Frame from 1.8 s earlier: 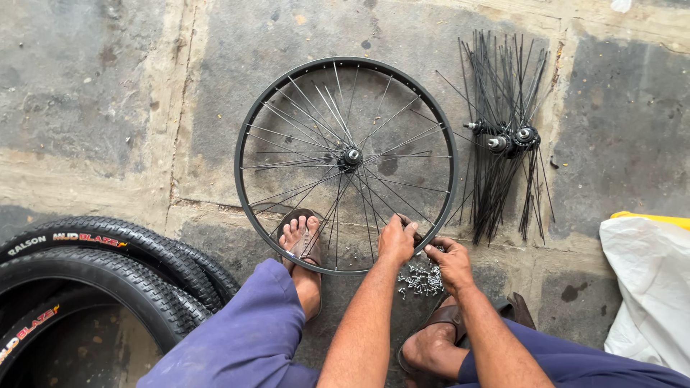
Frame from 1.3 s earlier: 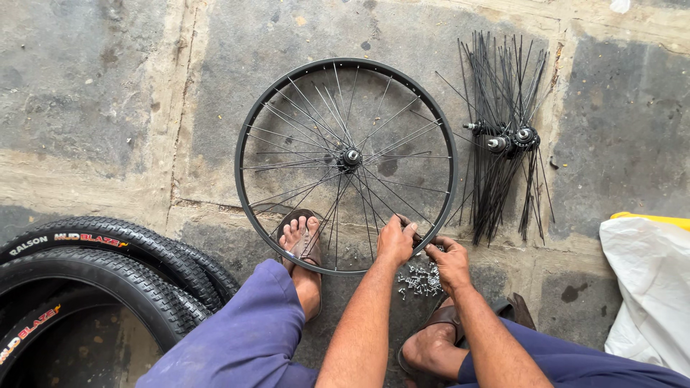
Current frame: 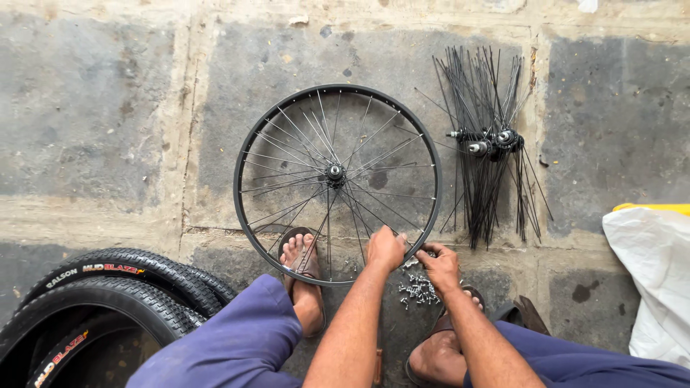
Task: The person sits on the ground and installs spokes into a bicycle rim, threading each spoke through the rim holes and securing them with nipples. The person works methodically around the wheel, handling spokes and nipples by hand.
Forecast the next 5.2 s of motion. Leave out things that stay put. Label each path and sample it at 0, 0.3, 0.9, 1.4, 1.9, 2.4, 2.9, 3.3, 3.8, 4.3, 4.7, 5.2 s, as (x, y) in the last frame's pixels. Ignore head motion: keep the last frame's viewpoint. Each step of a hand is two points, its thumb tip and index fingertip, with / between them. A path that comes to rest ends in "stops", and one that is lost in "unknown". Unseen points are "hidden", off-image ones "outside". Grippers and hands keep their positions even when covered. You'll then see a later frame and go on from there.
black bicycle wheel rim with hub and spokes: (336, 183) (313, 187) (327, 182) (316, 185) (308, 178) (302, 172) (298, 170) (297, 170) (294, 170) (294, 171) (292, 167) (280, 169)
left hand: (414, 217)/(400, 220) (391, 266)/(391, 246) (420, 250)/(410, 245) (405, 242)/(401, 243) (400, 238)/(397, 239) (391, 236)/(391, 238) (384, 238)/(387, 237) (382, 237)/(380, 240) (380, 242)/(381, 243) (371, 215)/(366, 207) (344, 230)/(334, 233) (393, 199)/(379, 194)
right hand: (407, 243)/(408, 235) (392, 253)/(387, 252) (403, 252)/(400, 239) (404, 249)/(399, 241) (407, 240)/(403, 240) (407, 238)/(406, 234) (396, 237)/(396, 238) (388, 239)/(385, 234) (383, 239)/(381, 239) (381, 239)/(379, 240) (379, 235)/(379, 235) (411, 222)/(411, 220)

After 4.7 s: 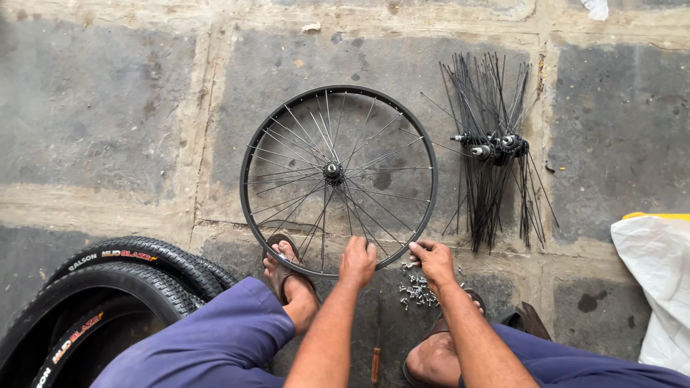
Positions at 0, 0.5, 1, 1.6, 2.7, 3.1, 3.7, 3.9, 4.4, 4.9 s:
left hand: (380, 231)/(371, 233) (421, 207)/(409, 203) (407, 206)/(398, 201) (417, 215)/(408, 207) (421, 230)/(419, 215) (422, 238)/(421, 216) (421, 234)/(421, 218) stops
right hand: (406, 237)/(405, 237) (433, 227)/(432, 226) (421, 238)/(424, 232) (419, 239)/(422, 231) (414, 242)/(416, 231) (413, 241)/(414, 232) (414, 242)/(415, 232) (413, 242)/(414, 235) (412, 244)/(413, 235) (418, 247)/(414, 236)

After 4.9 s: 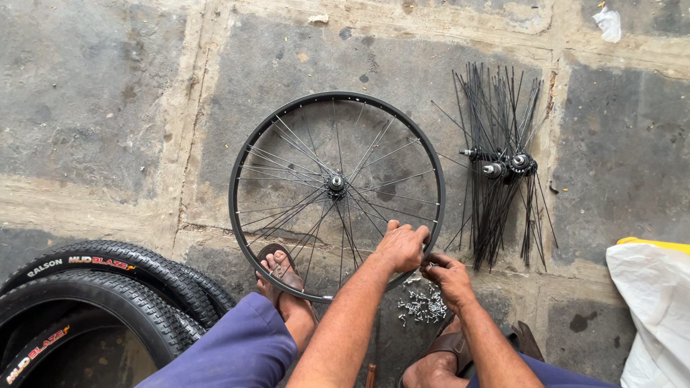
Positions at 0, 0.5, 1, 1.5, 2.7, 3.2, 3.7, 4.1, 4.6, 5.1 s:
left hand: (430, 255)/(433, 238) (425, 257)/(432, 240) (425, 257)/(433, 240) (362, 216)/(337, 208) (415, 262)/(398, 258) (422, 228)/(413, 229) (416, 231)/(405, 233) (416, 232)/(405, 234) (421, 261)/(414, 250) (421, 253)/(410, 250)
right hand: (422, 260)/(418, 248) (421, 256)/(418, 255) (410, 262)/(405, 259) (411, 263)/(404, 257) (419, 250)/(414, 247) (437, 249)/(438, 245) (424, 254)/(426, 247) (421, 256)/(423, 249) (413, 256)/(413, 250) (412, 254)/(417, 248)

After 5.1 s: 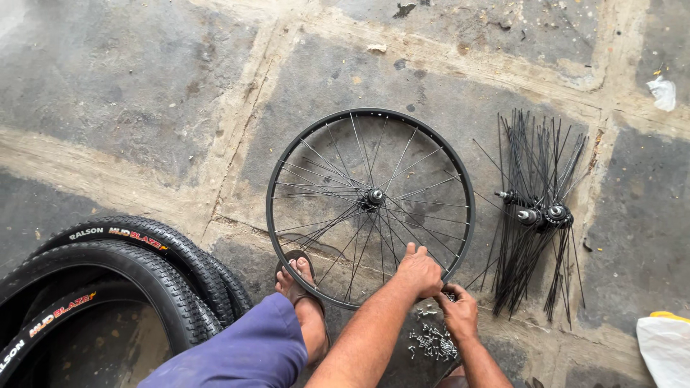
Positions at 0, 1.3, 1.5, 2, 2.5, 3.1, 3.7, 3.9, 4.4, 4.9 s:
black bicycle wheel rim with hub and spokes: (371, 206) (372, 207) (371, 207) (369, 206) (371, 206) (369, 205) (385, 204) stops
left hand: (443, 285)/(432, 280) (441, 280)/(439, 278) (440, 280)/(439, 280) (441, 279)/(439, 278) (441, 280)/(439, 274) (414, 277)/(403, 269) (444, 275)/(431, 258) (443, 275)/(431, 258) (444, 276)/(433, 260) (449, 281)/(438, 260)
right hand: (431, 285)/(437, 279) (444, 285)/(444, 280) (442, 287)/(441, 282) (439, 289)/(439, 282) (434, 291)/(434, 286) (409, 304)/(409, 297) (434, 296)/(437, 289) stops

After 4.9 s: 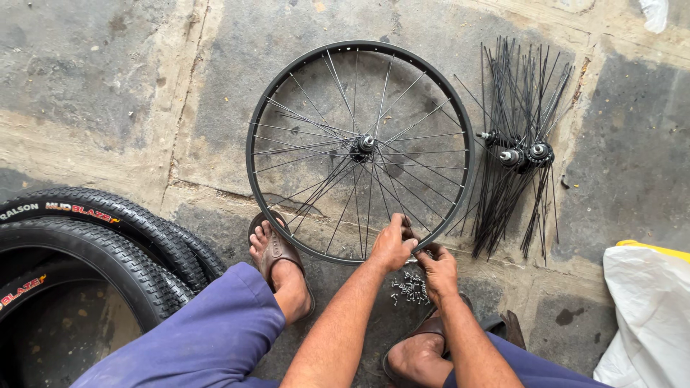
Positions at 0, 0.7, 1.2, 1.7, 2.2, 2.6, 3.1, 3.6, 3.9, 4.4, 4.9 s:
left hand: (430, 228)/(417, 207) (435, 230)/(419, 206) (427, 237)/(422, 238) (425, 238)/(422, 237) (428, 235)/(425, 235) (428, 236)/(422, 235) (425, 237)/(423, 236) (427, 238)/(423, 235) stops
right hand: (414, 243)/(418, 233) (413, 243)/(416, 231) (428, 238)/(423, 234) (424, 237)/(421, 231) (422, 237)/(421, 229) (423, 237)/(422, 229) (423, 237)/(420, 230) (424, 240)/(423, 231) (424, 240)/(423, 231) (424, 236)/(423, 228) (430, 238)/(426, 229)

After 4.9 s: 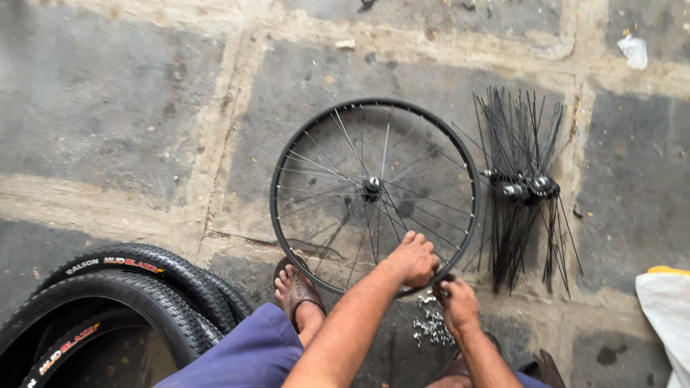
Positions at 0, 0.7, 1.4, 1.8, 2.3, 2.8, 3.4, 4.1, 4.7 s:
black bicycle wheel rim with hub and spokes: (374, 196) (379, 192) (379, 194) (378, 194) (380, 214) (413, 231) (403, 215) (396, 203) (368, 210)
left hand: (439, 273)/(438, 268) (411, 227)/(392, 210) (362, 206)/(362, 200) (358, 203)/(358, 187) (377, 226)/(364, 207) (405, 261)/(395, 238) (420, 278)/(402, 265) (417, 239)/(372, 211) (377, 247)/(350, 228)
right hand: (443, 274)/(438, 265) (440, 254)/(441, 255) (430, 253)/(437, 257) (426, 260)/(437, 263) (439, 256)/(443, 253) (472, 254)/(473, 257) (441, 279)/(448, 285) (436, 275)/(442, 279) (424, 268)/(429, 272)

